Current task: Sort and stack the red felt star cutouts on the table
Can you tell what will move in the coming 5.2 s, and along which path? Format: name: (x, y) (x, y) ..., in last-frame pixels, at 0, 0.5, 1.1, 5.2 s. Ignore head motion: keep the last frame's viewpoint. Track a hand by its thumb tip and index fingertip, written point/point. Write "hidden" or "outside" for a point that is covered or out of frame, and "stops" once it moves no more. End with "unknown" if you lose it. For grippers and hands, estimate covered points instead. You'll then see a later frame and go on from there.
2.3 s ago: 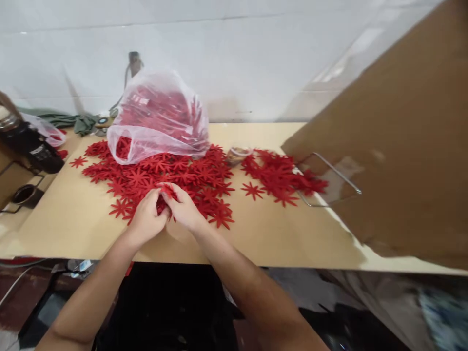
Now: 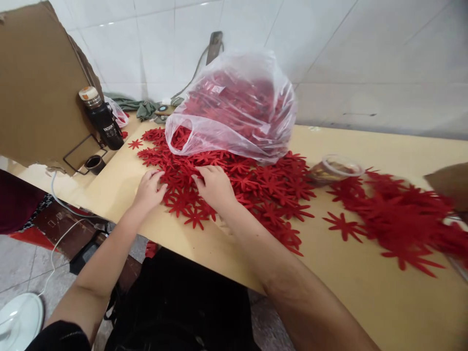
bunch of red felt star cutouts: (184, 175) (212, 168) (219, 170) (238, 162)
left hand: (166, 184)/(166, 173) (185, 173)/(188, 167) (218, 169)/(230, 158) (234, 165)/(251, 152)
right hand: (197, 176)/(194, 171) (223, 163)/(216, 163) (219, 168)/(212, 154) (244, 167)/(247, 140)

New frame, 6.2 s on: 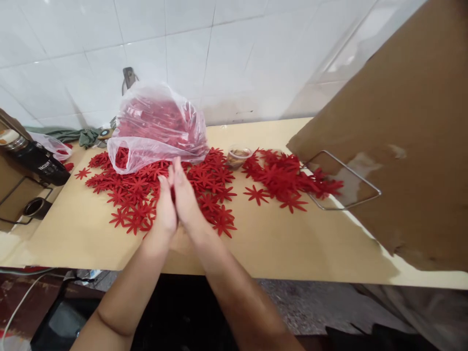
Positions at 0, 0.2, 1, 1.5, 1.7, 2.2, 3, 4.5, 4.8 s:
bunch of red felt star cutouts: hidden hidden (182, 186) (184, 176) (181, 178) (179, 179) (216, 173) hidden hidden
left hand: (160, 175)/(174, 161) (160, 178)/(172, 165) (173, 172)/(173, 165) (173, 181)/(173, 182) (173, 180)/(171, 187) (171, 182)/(168, 180) (209, 176)/(207, 173) unknown
right hand: (173, 176)/(170, 158) (178, 176)/(168, 164) (176, 180)/(176, 178) (175, 176)/(176, 176) (173, 181)/(175, 177) (171, 183)/(174, 176) (209, 170)/(208, 176) unknown

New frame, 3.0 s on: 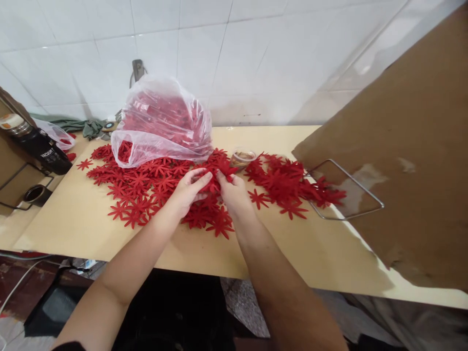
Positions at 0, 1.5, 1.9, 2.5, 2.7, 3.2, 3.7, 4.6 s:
bunch of red felt star cutouts: (219, 173) hidden hidden (214, 176) (200, 184) (195, 177) (185, 171) (197, 165)

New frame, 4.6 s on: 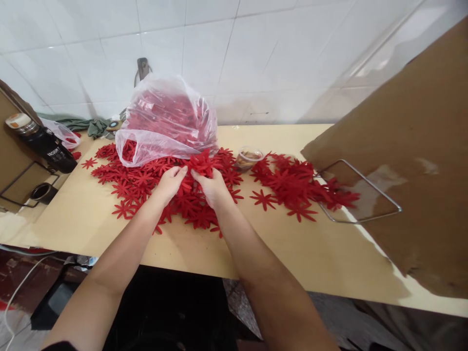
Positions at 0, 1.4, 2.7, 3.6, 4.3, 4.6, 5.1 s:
bunch of red felt star cutouts: (202, 165) (326, 159) (320, 157) hidden hidden hidden hidden
small stack of red felt star cutouts: (185, 180) (241, 184) (242, 191) (199, 177) (187, 178) (184, 177) (171, 190)
left hand: (188, 170)/(189, 175) (243, 169)/(243, 180) (239, 178)/(237, 181) (197, 172)/(190, 180) (176, 177)/(170, 185) (159, 173)/(156, 178) (174, 185)/(174, 184)
right hand: (189, 169)/(193, 167) (301, 169)/(299, 168) (303, 157)/(300, 161) (201, 175)/(206, 181) (196, 171)/(197, 171) (199, 169)/(201, 171) (167, 185)/(170, 187)

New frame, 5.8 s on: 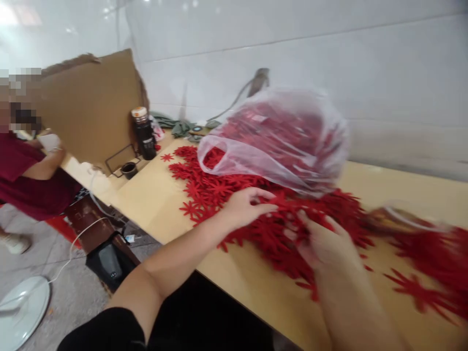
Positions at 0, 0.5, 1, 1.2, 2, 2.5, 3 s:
small stack of red felt star cutouts: (290, 206) (306, 211) (296, 211) (302, 205) (291, 195) (287, 195) (295, 196)
left hand: (279, 208)/(275, 200) (300, 210)/(301, 206) (293, 205)/(291, 204) (288, 193)/(285, 195) (283, 189)/(276, 193) (278, 198)/(280, 196) (277, 190)/(274, 193)
right hand: (286, 210)/(297, 212) (323, 199)/(306, 198) (310, 205)/(311, 198) (302, 209)/(309, 195) (295, 196)/(299, 189) (290, 196)/(295, 191) (318, 188)/(315, 198)

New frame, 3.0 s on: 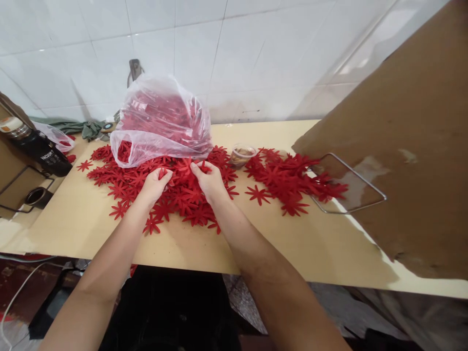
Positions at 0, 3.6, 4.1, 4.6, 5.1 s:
white paper tissue: hidden hidden outside (101, 240) (171, 207)
left hand: (172, 172)/(171, 175) (4, 239)/(5, 233) outside (108, 234)/(101, 215) (153, 223)/(158, 213)

